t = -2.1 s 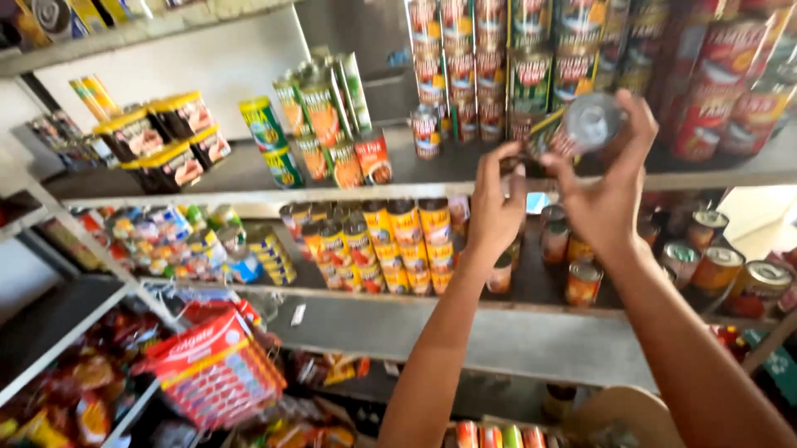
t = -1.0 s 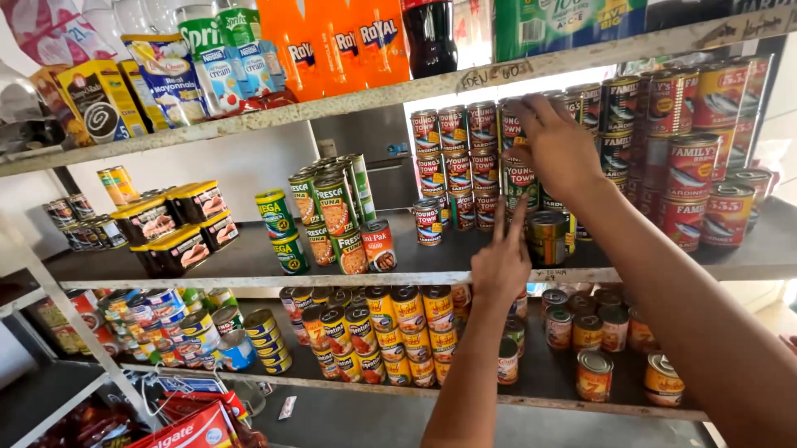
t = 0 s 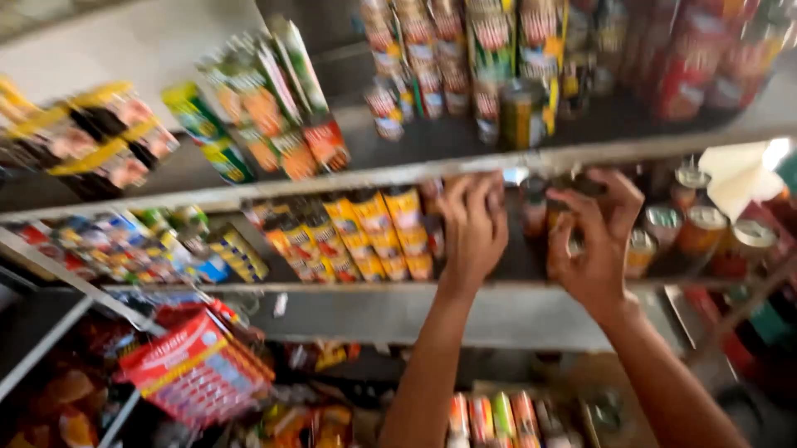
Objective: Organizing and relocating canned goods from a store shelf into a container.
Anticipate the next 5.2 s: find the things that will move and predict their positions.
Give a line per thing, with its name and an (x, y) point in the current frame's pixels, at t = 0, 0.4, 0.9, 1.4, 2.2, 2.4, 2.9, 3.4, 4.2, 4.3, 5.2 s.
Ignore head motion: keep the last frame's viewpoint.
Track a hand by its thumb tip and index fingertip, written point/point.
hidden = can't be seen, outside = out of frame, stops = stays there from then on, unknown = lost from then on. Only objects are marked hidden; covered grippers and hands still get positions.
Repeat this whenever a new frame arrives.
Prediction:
red and yellow 555 sardine can: hidden (534, 433) (534, 433) (550, 427) (546, 385) (554, 378) (674, 251) outside outside outside hidden
left hand: (494, 202)/(494, 176) (514, 413)/(515, 388) outside/(514, 423) (499, 430)/(498, 425) (517, 372)/(547, 374) (535, 367)/(535, 349) (671, 247)/(643, 198) outside outside outside (503, 434)/(505, 417)
right hand: (566, 222)/(555, 193) (566, 372)/(555, 357) outside/(535, 392) outside/(556, 396) (552, 427)/(562, 357) (558, 419)/(568, 352) (684, 276)/(675, 236) outside (778, 12)/outside outside (558, 435)/(549, 412)

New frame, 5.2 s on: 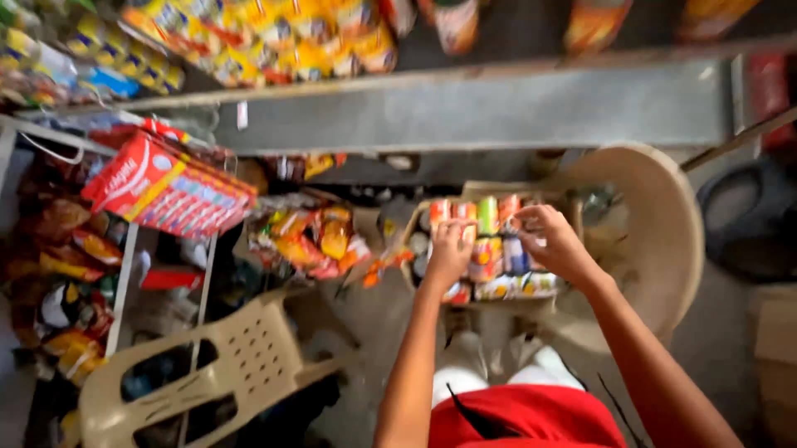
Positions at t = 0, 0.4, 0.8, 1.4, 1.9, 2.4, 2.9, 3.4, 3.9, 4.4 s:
red Family's sardine can: (486, 258) (471, 256) (469, 256) (441, 165) outside outside outside hidden hidden hidden
left hand: (469, 238)/(472, 223) (458, 274)/(462, 260) (453, 258)/(461, 251) (416, 147)/(443, 135) outside outside outside outside unknown
right hand: (524, 237)/(519, 216) (488, 287)/(477, 233) (471, 282)/(479, 234) (443, 199)/(455, 159) (426, 21)/outside outside unknown

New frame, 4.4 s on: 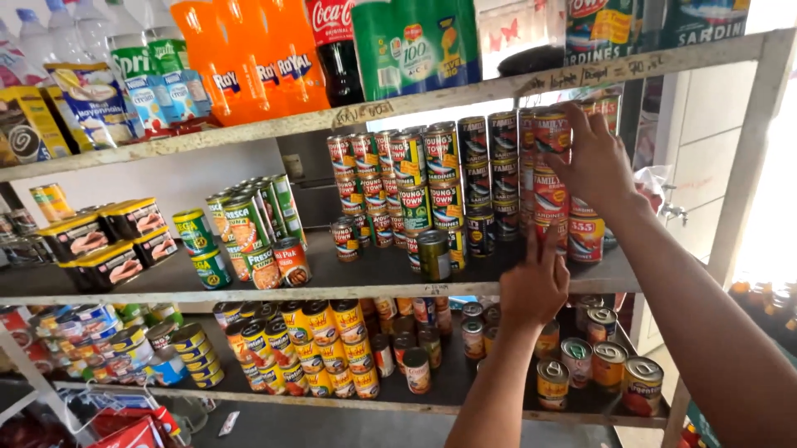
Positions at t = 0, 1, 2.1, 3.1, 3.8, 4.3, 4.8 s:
white Young's Town can: outside outside outside outside (361, 326) (349, 257) (312, 294)
left hand: (560, 259)/(553, 221) (564, 283)/(561, 249) outside outside (364, 348)/(361, 317) (370, 317)/(341, 272) (382, 383)/(354, 332)
right hand: (541, 158)/(567, 103) (546, 279)/(581, 236) outside outside (373, 341)/(393, 302) (363, 269)/(390, 242) (372, 351)/(374, 319)

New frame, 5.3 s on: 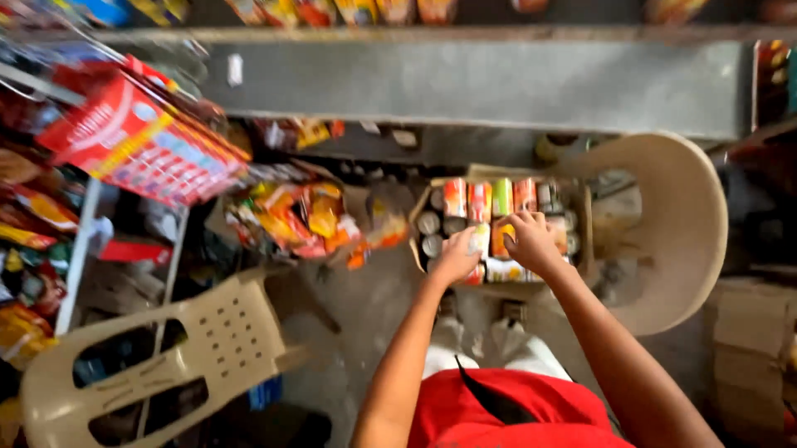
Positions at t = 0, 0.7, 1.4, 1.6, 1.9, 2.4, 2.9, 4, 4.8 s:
red and yellow 555 sardine can: (473, 274) (475, 256) (465, 251) (468, 245) (481, 231) outside outside hidden hidden
left hand: (484, 254)/(475, 226) (484, 257)/(452, 218) (468, 250)/(456, 225) (450, 220)/(473, 218) (454, 203)/(485, 198) outside outside (475, 293)/(464, 269) (464, 288)/(464, 276)
right hand: (505, 240)/(501, 224) (506, 249)/(501, 242) (498, 240)/(495, 235) (495, 232)/(484, 232) (488, 233)/(486, 216) outside outside (494, 289)/(495, 274) (476, 280)/(480, 278)

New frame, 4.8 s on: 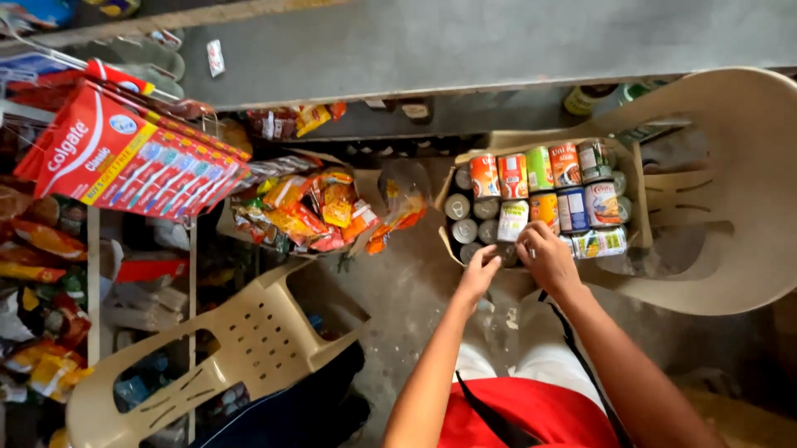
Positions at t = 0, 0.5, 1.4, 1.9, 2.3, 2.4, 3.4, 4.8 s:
white Young's Town can: (512, 221) (512, 221) (500, 226) outside hidden hidden hidden hidden
left hand: (499, 256)/(497, 244) (489, 253)/(489, 244) (492, 220)/(504, 234) outside unknown
right hand: (517, 244)/(522, 241) (509, 258)/(518, 247) (508, 260)/(518, 250) (641, 39)/outside unknown

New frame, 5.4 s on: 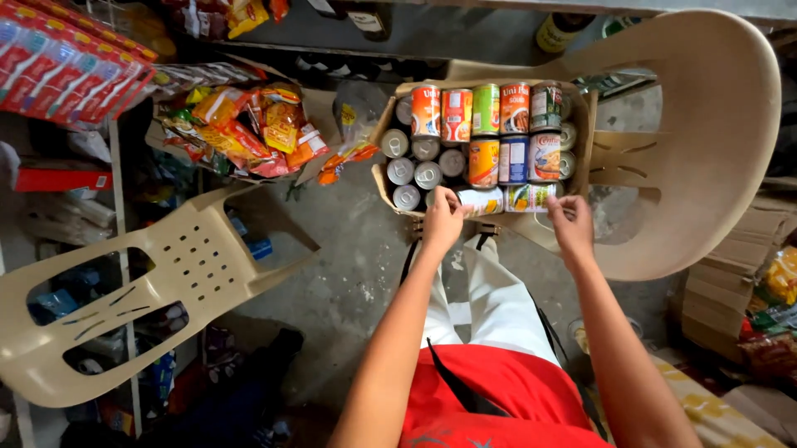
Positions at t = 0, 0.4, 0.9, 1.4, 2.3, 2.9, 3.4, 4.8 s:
white Young's Town can with green picture: (530, 198) (536, 206) (539, 209) (490, 179) hidden hidden hidden hidden
white can with yellow picture: (481, 202) (465, 194) (473, 176) hidden hidden hidden hidden hidden
left hand: (469, 204)/(452, 196) (458, 183)/(447, 175) (464, 203)/(451, 187) (473, 165)/(491, 163) unknown
right hand: (550, 198)/(555, 203) (547, 198)/(575, 196) (552, 212)/(582, 204) (514, 184)/(534, 146) unknown

